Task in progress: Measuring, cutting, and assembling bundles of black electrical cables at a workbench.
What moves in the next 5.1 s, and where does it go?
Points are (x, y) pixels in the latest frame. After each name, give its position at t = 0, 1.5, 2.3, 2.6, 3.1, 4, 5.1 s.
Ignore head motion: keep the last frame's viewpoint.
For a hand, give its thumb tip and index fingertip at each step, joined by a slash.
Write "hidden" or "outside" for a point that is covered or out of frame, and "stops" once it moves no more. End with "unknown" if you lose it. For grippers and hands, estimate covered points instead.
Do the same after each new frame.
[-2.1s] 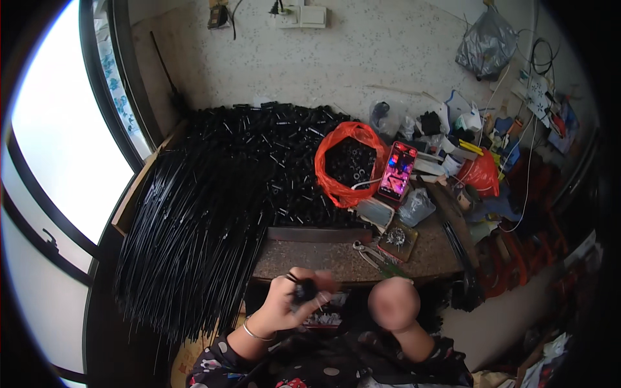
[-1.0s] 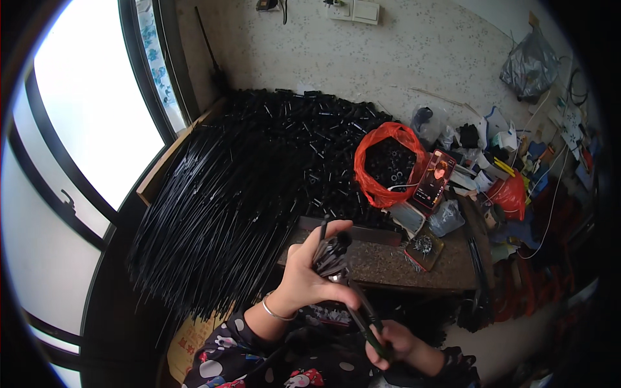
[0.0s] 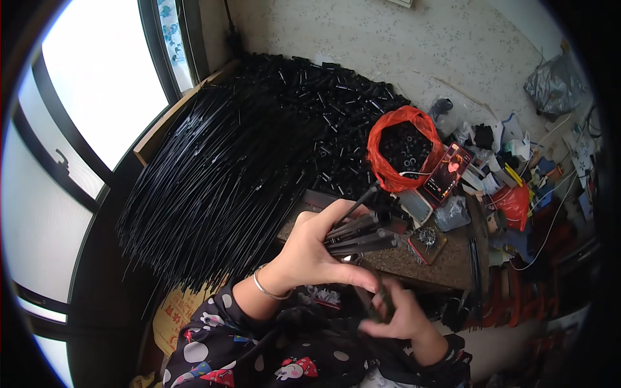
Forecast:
green-handled pincers: (374, 294) (392, 265) (371, 298) (369, 279) (385, 276) (372, 287) (436, 229)
black rib bundle with plastic hub: (358, 233) (301, 237) (331, 231) (319, 227) (336, 234) stops
left hand: (373, 294)/(366, 216) (338, 263)/(323, 246) (348, 260)/(342, 237) (354, 246)/(345, 229) (373, 289)/(357, 229) (366, 289)/(356, 228) (377, 255)/(364, 225)
right hand: (376, 315)/(378, 292) (394, 306)/(397, 291) (400, 320)/(383, 320) (384, 288)/(401, 255) (397, 289)/(411, 262) (376, 296)/(386, 270) (430, 244)/(434, 243)

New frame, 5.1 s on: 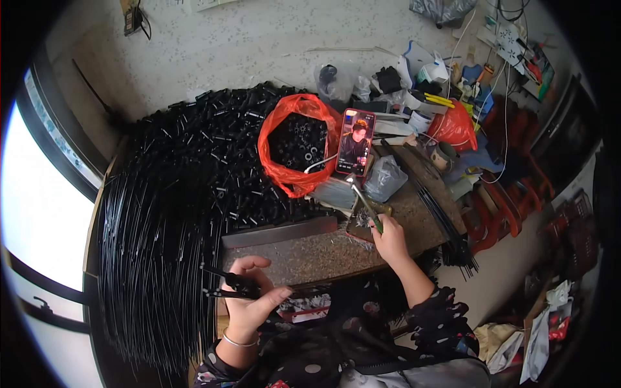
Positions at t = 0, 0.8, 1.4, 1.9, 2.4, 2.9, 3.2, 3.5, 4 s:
green-handled pincers: (368, 207) (342, 229) (343, 231) (373, 204) (396, 269) (370, 271) (356, 270) (364, 302) (300, 333)
black rib bundle with plastic hub: (240, 286) (247, 288) (254, 294) (288, 293) (325, 331) (292, 311) (289, 307) (290, 311) (221, 307)
left hand: (287, 289)/(262, 264) (290, 296)/(271, 276) (296, 299)/(278, 282) (320, 300)/(302, 270) (346, 337)/(314, 281) (331, 323)/(303, 279) (327, 324)/(299, 277) (326, 325)/(292, 272) (262, 339)/(239, 267)
right hand: (367, 226)/(372, 222) (367, 226)/(367, 225) (368, 226)/(365, 223) (344, 244)/(351, 236) (328, 284)/(345, 273) (313, 305)/(323, 291) (304, 314)/(312, 300) (299, 318)/(309, 300) (319, 344)/(308, 335)

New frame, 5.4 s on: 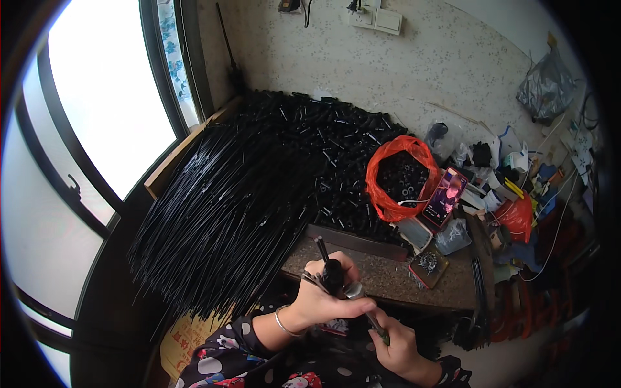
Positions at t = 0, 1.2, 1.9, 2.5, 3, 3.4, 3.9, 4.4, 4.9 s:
green-handled pincers: (370, 314) (400, 282) (407, 276) stops
black rib bundle with plastic hub: (330, 275) (238, 250) (437, 315) (402, 292) (385, 342) (375, 304) (383, 293) (399, 285) (426, 285)
short thin metal wire: hidden hidden hidden (404, 278) (397, 292) (390, 305) (403, 284) (414, 266) (398, 266)
left hand: (369, 299)/(353, 283) (269, 279)/(265, 270) (334, 313)/(347, 316) (391, 286)/(397, 281) (342, 307)/(345, 297) (370, 297)/(375, 291) (375, 294)/(377, 287) (389, 285)/(390, 278) (393, 192)/(388, 190)
right hand: (370, 331)/(373, 308) (397, 297)/(412, 287) (486, 314)/(477, 295) (423, 290)/(413, 283) outside/(412, 383) (392, 326)/(393, 313) (392, 300)/(393, 285) (411, 285)/(410, 255) (428, 286)/(425, 279)

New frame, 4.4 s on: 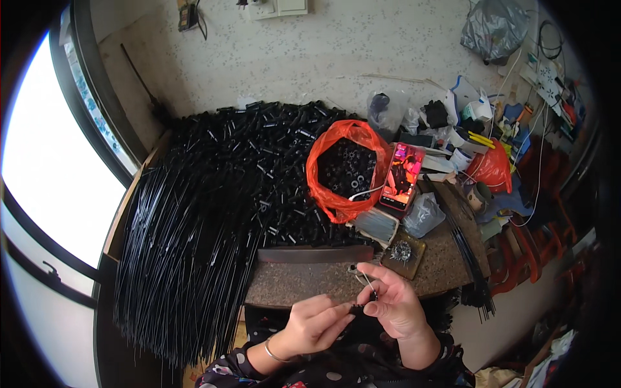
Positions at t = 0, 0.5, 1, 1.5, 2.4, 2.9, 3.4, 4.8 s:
black rib bundle with plastic hub: (357, 309) (393, 296) (332, 315) (307, 355) (317, 345) (345, 316) (334, 338) (295, 353)
small black plastic ring cap: hidden hidden (341, 270) (314, 333) (325, 327) (357, 299) (339, 322) (295, 347)
short thin metal wire: (370, 284) (351, 289) (333, 292) hidden hidden (335, 295) hidden hidden
left hand: (347, 311)/(345, 303) (345, 186)/(339, 185) (332, 269)/(337, 257) (305, 335)/(310, 324) (312, 327)/(318, 321) (329, 313)/(320, 309) (334, 332)/(326, 324) (309, 356)/(310, 343)
right hand: (369, 309)/(364, 271) (396, 297)/(391, 289) (347, 304)/(345, 295) (331, 341)/(331, 330) (332, 334)/(336, 319) (354, 308)/(350, 290) (342, 333)/(346, 317) (354, 347)/(360, 340)

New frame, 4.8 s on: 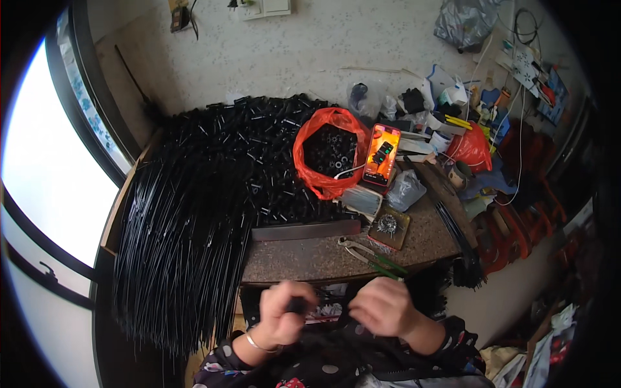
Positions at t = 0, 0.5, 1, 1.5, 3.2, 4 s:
green-handled pincers: (371, 257) (350, 268) (321, 306) (324, 298) (351, 272) (415, 202)
black rib bundle with plastic hub: (297, 310) (286, 281) (274, 302) (267, 287) (294, 276) (315, 278)
small black plastic ring cap: (297, 305) (286, 297) (275, 288) (264, 280) (291, 273) (314, 275)
left hand: (311, 311)/(311, 301) (269, 256)/(306, 255) (255, 271)/(289, 260) (285, 273)/(292, 258) (326, 273)/(313, 251) (347, 278)/(339, 257)
right hand: (353, 308)/(358, 299) (363, 305)/(363, 296) (369, 322)/(362, 313) (357, 306)/(357, 289) (346, 300)/(349, 302) (390, 227)/(396, 223)

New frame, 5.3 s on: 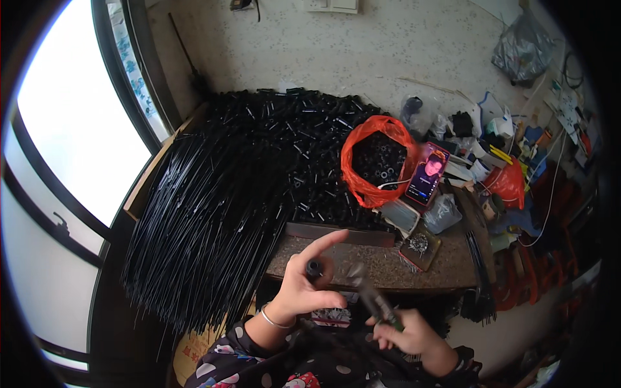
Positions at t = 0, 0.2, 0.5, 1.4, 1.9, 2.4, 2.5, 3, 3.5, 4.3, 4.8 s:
green-handled pincers: (376, 303) (367, 310) (370, 309) (349, 311) (360, 290) (386, 266) (381, 274) stops
black rib bundle with plastic hub: (316, 274) (327, 277) (331, 281) (316, 286) (315, 279) (291, 283) (244, 261) (230, 215) hidden hidden hidden
small black plastic ring cap: (313, 268) (326, 271) (329, 276) (312, 281) (314, 274) (283, 280) (229, 253) hidden hidden hidden hidden
bunch of loose black ribs: hidden hidden hidden hidden hidden hidden hidden hidden (181, 203) (184, 133) (301, 113)
left hand: (351, 299)/(347, 241) (363, 298)/(359, 259) (362, 282)/(352, 266) (354, 300)/(341, 276) (345, 278)/(336, 253) (288, 301)/(310, 254) (211, 269)/(269, 237) (228, 221)/(228, 219) (182, 222)/(178, 221) (189, 148)/(179, 153) (313, 127)/(308, 133)
right hand: (376, 327)/(370, 323) (370, 334)/(359, 319) (380, 336)/(368, 326) (359, 324)/(357, 302) (370, 308)/(370, 285) (381, 282)/(393, 263) (371, 298)/(380, 270) (499, 258)/(506, 250) (484, 251)/(493, 252) (384, 277)/(381, 266) (394, 280)/(394, 270)

